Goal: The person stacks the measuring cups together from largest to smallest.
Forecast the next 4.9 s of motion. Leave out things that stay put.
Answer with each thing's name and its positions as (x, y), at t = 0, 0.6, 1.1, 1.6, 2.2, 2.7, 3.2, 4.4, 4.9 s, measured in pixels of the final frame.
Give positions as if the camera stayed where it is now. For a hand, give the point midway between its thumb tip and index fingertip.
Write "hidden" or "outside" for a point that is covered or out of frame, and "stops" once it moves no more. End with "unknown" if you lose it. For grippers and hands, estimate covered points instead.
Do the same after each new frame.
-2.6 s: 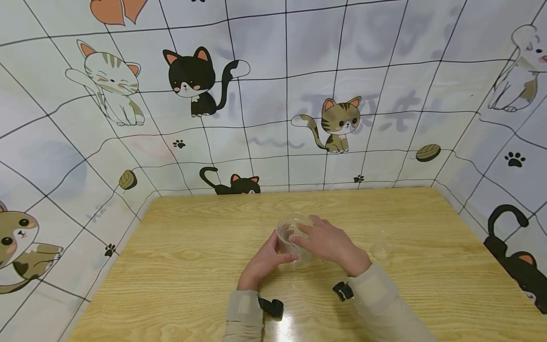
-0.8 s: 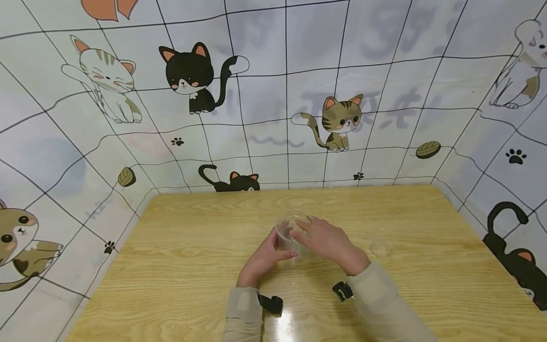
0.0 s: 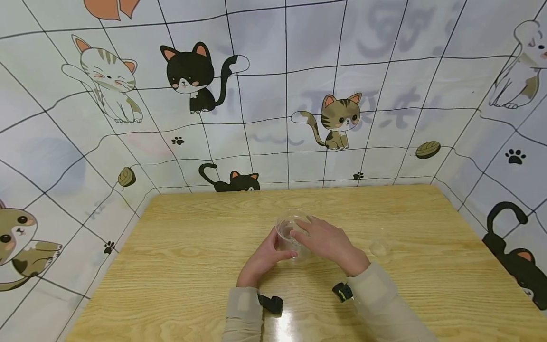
right hand: (297, 228) (297, 230) (297, 229) (296, 228) (297, 222) (304, 218) (307, 220) (308, 225) (308, 226)

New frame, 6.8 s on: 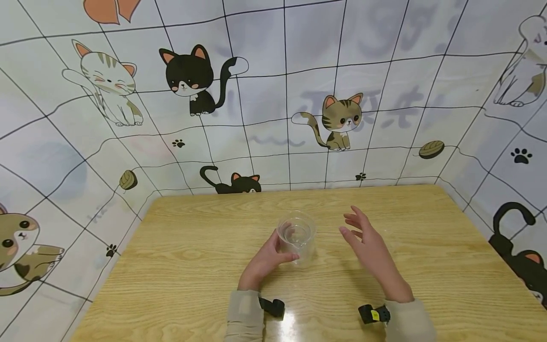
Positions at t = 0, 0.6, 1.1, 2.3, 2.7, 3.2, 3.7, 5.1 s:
small clear plastic measuring cup: (385, 244) (385, 244) (385, 244) (385, 244) (385, 244) (385, 244) (385, 244) (373, 246)
right hand: (350, 217) (375, 217) (388, 219) (380, 227) (379, 228) (383, 232) (387, 236) (380, 240)

